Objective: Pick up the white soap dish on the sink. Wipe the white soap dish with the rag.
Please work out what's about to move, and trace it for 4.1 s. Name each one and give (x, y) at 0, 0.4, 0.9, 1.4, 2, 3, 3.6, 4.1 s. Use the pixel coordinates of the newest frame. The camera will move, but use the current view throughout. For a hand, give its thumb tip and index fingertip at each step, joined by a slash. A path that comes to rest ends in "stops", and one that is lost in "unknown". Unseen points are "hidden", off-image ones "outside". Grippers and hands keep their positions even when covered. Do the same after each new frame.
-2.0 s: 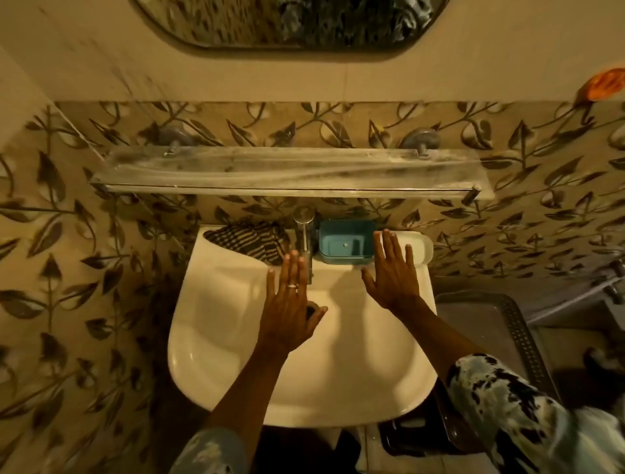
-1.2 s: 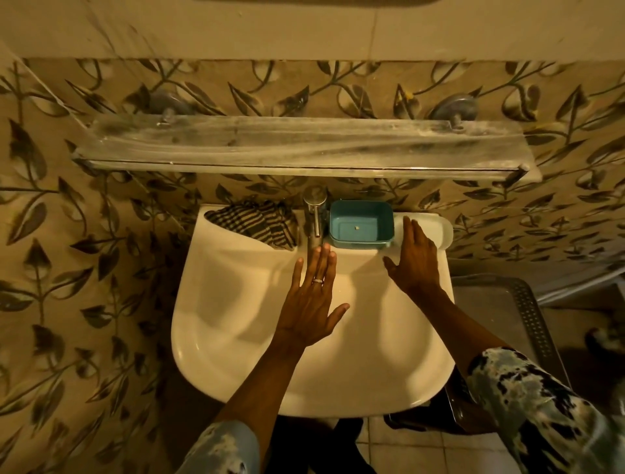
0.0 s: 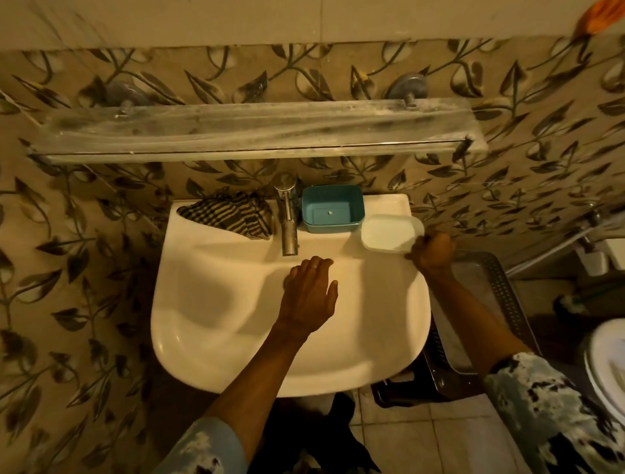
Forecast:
white soap dish: (392, 235) (362, 274) (327, 282) (326, 277) (345, 275) (308, 292) (318, 318) (320, 303)
dark striped rag: (231, 214) (231, 214) (231, 214) (231, 214) (231, 214) (221, 216) (312, 309) (295, 294)
left hand: (335, 281)/(330, 263) (280, 303)/(271, 323) (233, 306)/(225, 329) (240, 304)/(226, 327) (243, 277)/(238, 293) (232, 232)/(215, 224) (308, 315)/(316, 293) (294, 307)/(306, 295)
right hand: (421, 237)/(417, 242) (389, 278)/(391, 277) (343, 289)/(350, 290) (332, 282)/(345, 274) (349, 290)/(362, 276) (328, 297)/(324, 295) (324, 296)/(312, 294) (344, 296)/(334, 301)

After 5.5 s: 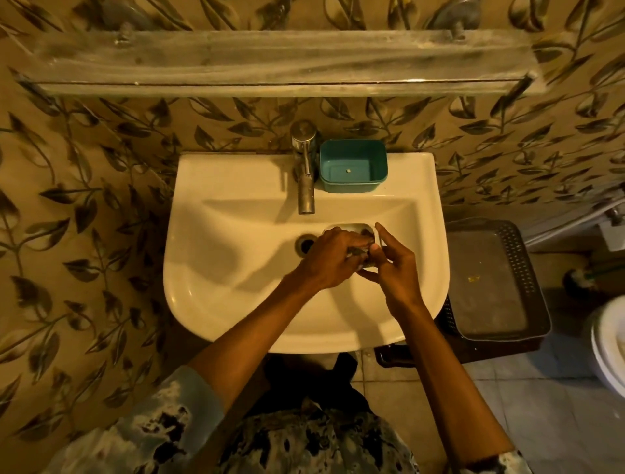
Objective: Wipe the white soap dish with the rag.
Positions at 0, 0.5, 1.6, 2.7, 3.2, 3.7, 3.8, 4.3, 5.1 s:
white soap dish: (355, 231) (358, 267) (366, 236) (354, 249) (352, 260) (350, 271) (357, 260) (356, 280) (376, 274)
dark striped rag: (359, 250) (347, 225) (321, 272) (324, 285) (323, 254) (323, 224) (327, 230) (346, 232) (371, 230)
left hand: (367, 255)/(374, 252) (346, 231)/(359, 211) (315, 243)/(323, 233) (330, 253)/(329, 245) unknown
right hand: (373, 244)/(378, 223) (377, 264)/(373, 247) (388, 235)/(386, 222) (370, 229)/(368, 212) unknown

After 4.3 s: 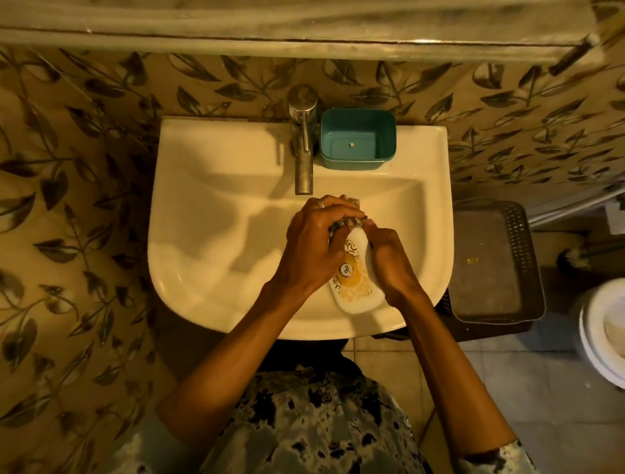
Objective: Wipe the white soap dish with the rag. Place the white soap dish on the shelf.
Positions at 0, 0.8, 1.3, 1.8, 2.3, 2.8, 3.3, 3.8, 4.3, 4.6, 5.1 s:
white soap dish: (354, 271) (376, 263) (368, 274) (357, 279) (341, 270) (291, 174) outside outside outside outside outside
dark striped rag: (347, 221) (375, 219) (372, 235) (245, 186) (243, 145) (205, 148) stops
left hand: (343, 225)/(357, 211) (373, 240)/(391, 227) (373, 235)/(390, 225) (244, 166)/(247, 167) (216, 119)/(219, 124) (239, 151)/(257, 153) outside outside outside outside (166, 70)/(188, 90)
right hand: (369, 217)/(337, 236) (400, 214)/(373, 214) (385, 235)/(362, 227) (377, 238)/(349, 249) (329, 248)/(330, 253) (276, 223)/(257, 196) (188, 18)/outside outside outside outside (358, 162)/(355, 154)

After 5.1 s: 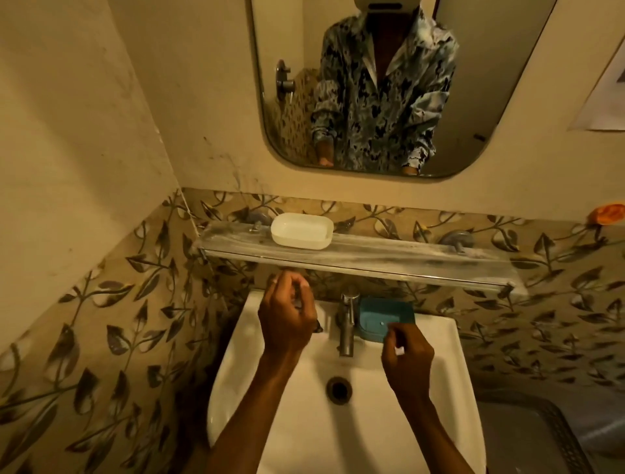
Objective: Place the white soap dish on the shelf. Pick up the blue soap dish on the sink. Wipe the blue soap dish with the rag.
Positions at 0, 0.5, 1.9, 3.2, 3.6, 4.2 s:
dark striped rag: (316, 325) (316, 325) (293, 335) (375, 402) (395, 434) (385, 441)
blue soap dish: (385, 319) (385, 319) (386, 392) (357, 406) (376, 411) (393, 426)
left hand: (300, 280)/(304, 287) (296, 332)/(293, 333) (291, 334)/(287, 329) (374, 404)/(375, 402) (386, 443)/(398, 442) (383, 431)/(391, 419)
right hand: (388, 335)/(387, 330) (405, 321)/(419, 327) (398, 420)/(408, 394) (367, 451)/(380, 398) (397, 453)/(392, 393) (403, 456)/(396, 404)

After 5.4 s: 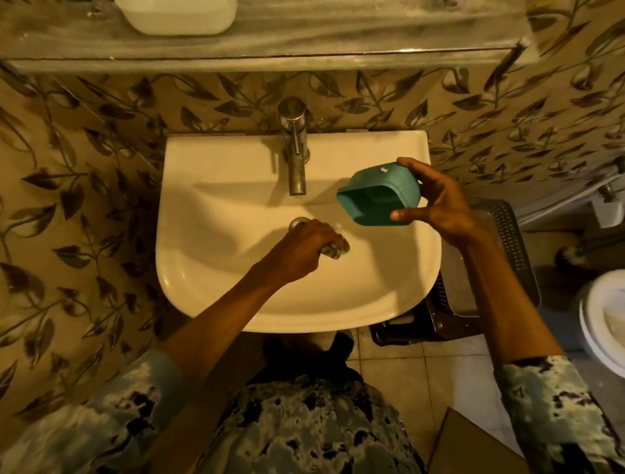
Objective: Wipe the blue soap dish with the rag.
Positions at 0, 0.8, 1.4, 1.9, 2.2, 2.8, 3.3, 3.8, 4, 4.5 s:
dark striped rag: (333, 247) (360, 235) (384, 231) (353, 198) (377, 203) (345, 200) (339, 227) (320, 262) (321, 247) (312, 239)
blue soap dish: (379, 194) (364, 204) (370, 202) (358, 215) (360, 209) (363, 209) (373, 202) (352, 220) (343, 220) (322, 217)
left hand: (315, 250)/(341, 244) (351, 237)/(373, 222) (375, 235)/(370, 216) (370, 200)/(358, 202) (388, 199)/(375, 190) (329, 184)/(345, 183) (342, 217)/(341, 218) (314, 208)/(335, 244) (315, 222)/(326, 234) (301, 218)/(309, 219)
right hand: (393, 212)/(397, 160) (388, 221)/(387, 174) (391, 211)/(382, 165) (379, 224)/(378, 183) (389, 212)/(388, 178) (377, 221)/(381, 179) (389, 208)/(400, 164) (372, 246)/(371, 189) (362, 245)/(361, 191) (384, 225)/(372, 240)

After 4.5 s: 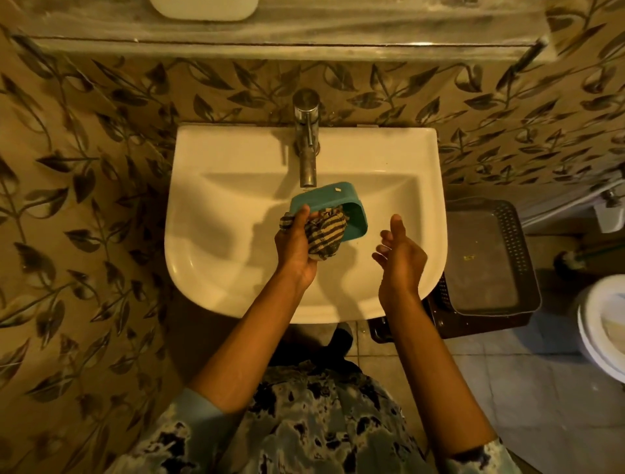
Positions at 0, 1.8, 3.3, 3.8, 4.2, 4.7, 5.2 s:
dark striped rag: (321, 231) (307, 234) hidden hidden hidden (342, 210) (329, 176)
blue soap dish: (332, 209) (383, 203) hidden hidden hidden (362, 235) (358, 239)
left hand: (312, 210)/(319, 211) (313, 241)/(321, 228) unknown
right hand: (394, 219)/(381, 233) (414, 213)/(401, 201) unknown

